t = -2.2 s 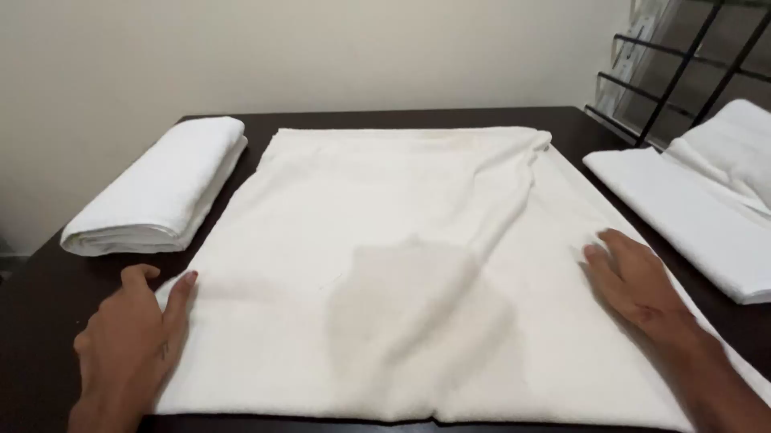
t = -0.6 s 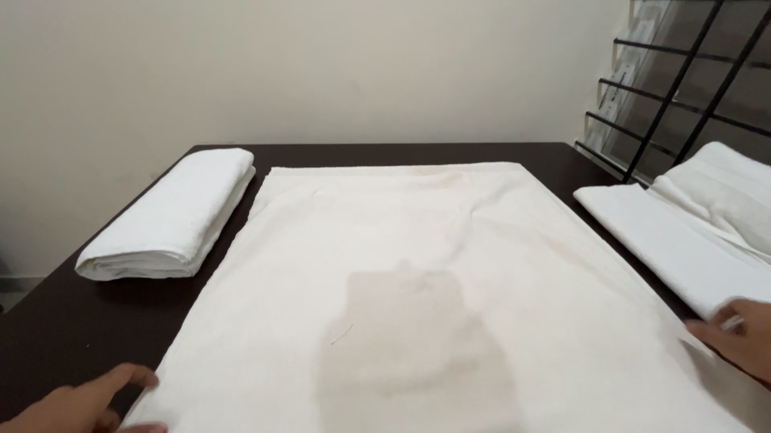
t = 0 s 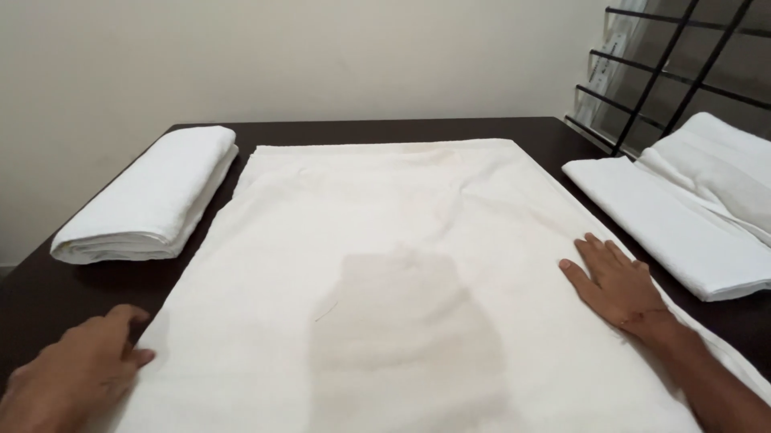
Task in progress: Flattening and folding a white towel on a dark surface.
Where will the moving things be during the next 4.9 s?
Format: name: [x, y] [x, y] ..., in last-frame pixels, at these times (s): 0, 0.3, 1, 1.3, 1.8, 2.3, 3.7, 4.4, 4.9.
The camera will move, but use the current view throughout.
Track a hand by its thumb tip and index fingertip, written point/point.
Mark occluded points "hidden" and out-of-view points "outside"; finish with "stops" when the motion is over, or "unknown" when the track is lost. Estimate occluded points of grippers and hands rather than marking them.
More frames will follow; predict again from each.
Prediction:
stained off-white towel: [398, 265] [402, 263] [404, 254] [402, 250] [405, 252] [403, 254] [401, 251] [389, 233] [383, 220]
left hand: [148, 356]/[129, 332] [199, 294]/[190, 270] [302, 276]/[260, 240] [288, 264]/[276, 245] [326, 369]/[299, 308] [320, 360]/[304, 289] [282, 235]/[270, 220] [260, 189]/[236, 199] [254, 181]/[226, 171]
right hand: [563, 270]/[584, 243] [565, 272]/[585, 245] [557, 256]/[575, 230] [561, 248]/[569, 230] [504, 344]/[495, 291] [498, 353]/[495, 294] [543, 236]/[543, 238] [526, 188]/[546, 185] [523, 146]/[541, 139]

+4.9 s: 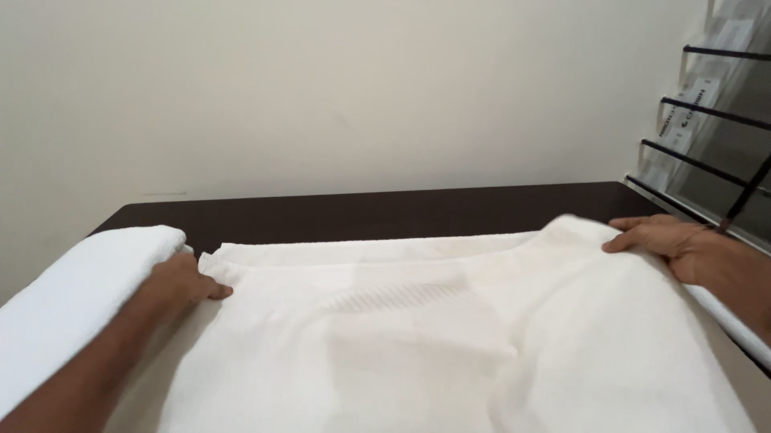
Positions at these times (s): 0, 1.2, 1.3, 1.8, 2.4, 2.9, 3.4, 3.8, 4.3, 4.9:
stained off-white towel: [404, 355] [405, 398] [408, 411] outside [406, 384] [383, 311] [385, 171] [426, 357] outside outside
left hand: [229, 292]/[194, 276] outside/[206, 383] outside/[194, 391] outside/[166, 410] [221, 298]/[180, 312] [160, 122]/[122, 137] [7, 136]/[30, 144] outside outside outside
right hand: [604, 250]/[623, 233] [587, 406]/[602, 365] outside/[606, 370] outside/[651, 414] [593, 303]/[637, 285] [622, 139]/[653, 124] outside/[756, 86] [765, 431]/[749, 404] outside outside

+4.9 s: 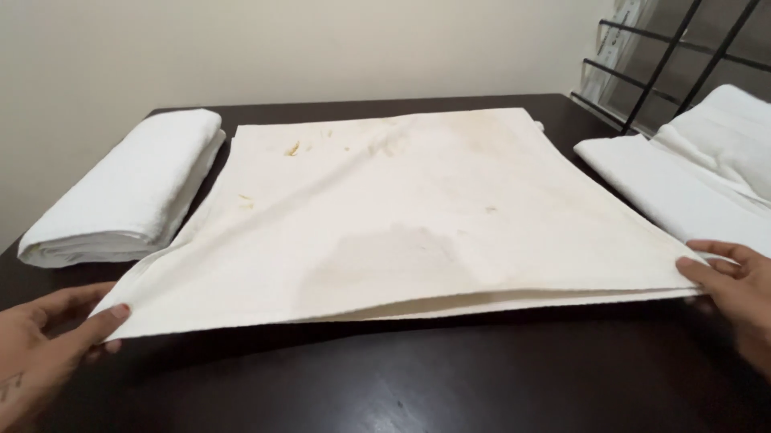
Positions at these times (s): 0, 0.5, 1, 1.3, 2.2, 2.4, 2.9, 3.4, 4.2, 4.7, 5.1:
stained off-white towel: [392, 207] [395, 225] [394, 240] stops
left hand: [122, 306]/[105, 292] [115, 329]/[103, 325] [142, 394]/[117, 390] [189, 330]/[144, 359] [317, 327]/[268, 278] [317, 327]/[268, 276] [234, 241]/[206, 240] [219, 234]/[189, 241] [200, 227]/[179, 215] [241, 231]/[218, 208] [377, 274]/[339, 233]
right hand: [678, 265]/[697, 254] [696, 279]/[703, 263] [672, 297]/[660, 280] [529, 285]/[545, 256] [520, 311]/[545, 250] [520, 309]/[544, 246] [453, 279]/[472, 240] [453, 288]/[473, 241] [452, 290]/[471, 242] [444, 314]/[469, 234] [446, 316]/[465, 247]

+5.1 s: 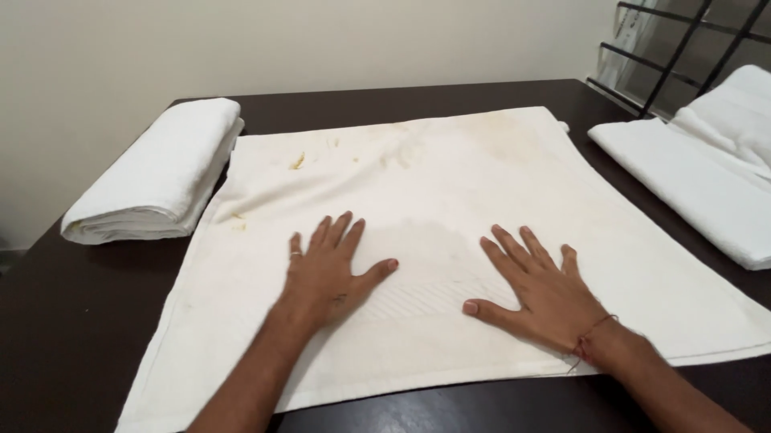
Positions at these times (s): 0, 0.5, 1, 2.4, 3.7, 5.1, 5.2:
stained off-white towel: [412, 235] [412, 235] [412, 235] [412, 235] [401, 233] [403, 225] [402, 221]
left hand: [395, 267]/[355, 223] [290, 275]/[261, 257] [365, 275]/[340, 235] [294, 246]/[261, 212] [192, 241]/[168, 254] [237, 176]/[208, 167] [235, 162]/[207, 168]
right hand: [466, 312]/[486, 239] [516, 288]/[543, 242] [460, 257]/[471, 218] [566, 222]/[580, 195] [616, 223]/[662, 233] [587, 172]/[609, 176] [582, 154]/[598, 160]

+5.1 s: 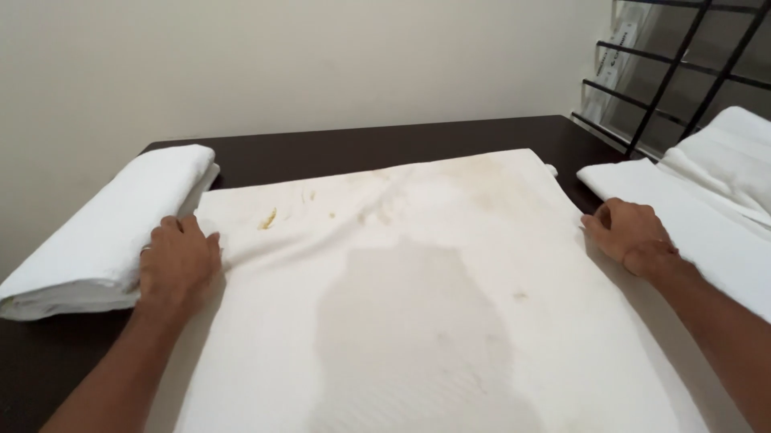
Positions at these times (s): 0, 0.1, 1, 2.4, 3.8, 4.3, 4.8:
stained off-white towel: [398, 295] [396, 290] [394, 260] [401, 253] [408, 291] [399, 290] [399, 268]
left hand: [218, 239]/[186, 230] [216, 222]/[185, 228] [247, 173]/[241, 171] [292, 235]/[264, 220] [214, 304]/[159, 310] [146, 256]/[146, 247] [185, 215]/[192, 212]
right hand: [583, 222]/[605, 224] [575, 203]/[591, 207] [547, 141]/[565, 155] [581, 141]/[582, 144] [601, 171]/[623, 179] unknown

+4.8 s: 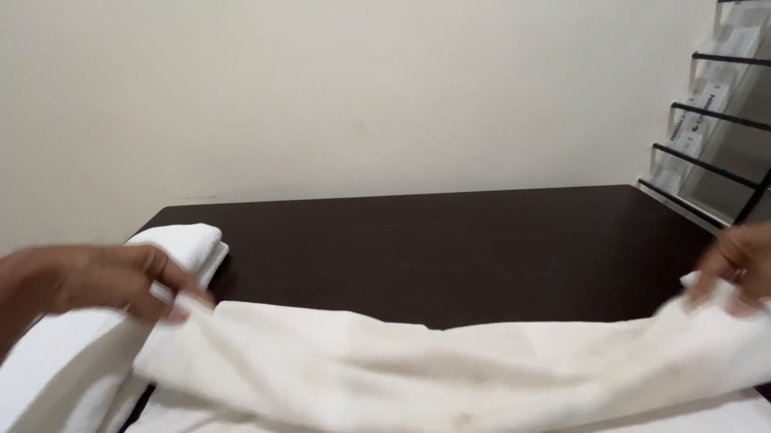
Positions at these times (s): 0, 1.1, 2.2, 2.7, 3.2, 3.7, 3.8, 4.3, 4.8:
stained off-white towel: [446, 391] [435, 330] [440, 325] [428, 331] [428, 361] [426, 379] stops
left hand: [189, 319]/[200, 308] [292, 265]/[270, 260] [260, 229]/[251, 244] [289, 254]/[265, 210] [246, 355]/[196, 340] [147, 401]/[114, 424] [144, 414]/outside outside outside
right hand: [722, 210]/[715, 195] [571, 258]/[598, 281] [601, 224]/[620, 206] [547, 255]/[563, 232] [575, 323]/[590, 294] [542, 375]/[551, 338] [543, 375]/[552, 336] [541, 392]/[549, 345] outside

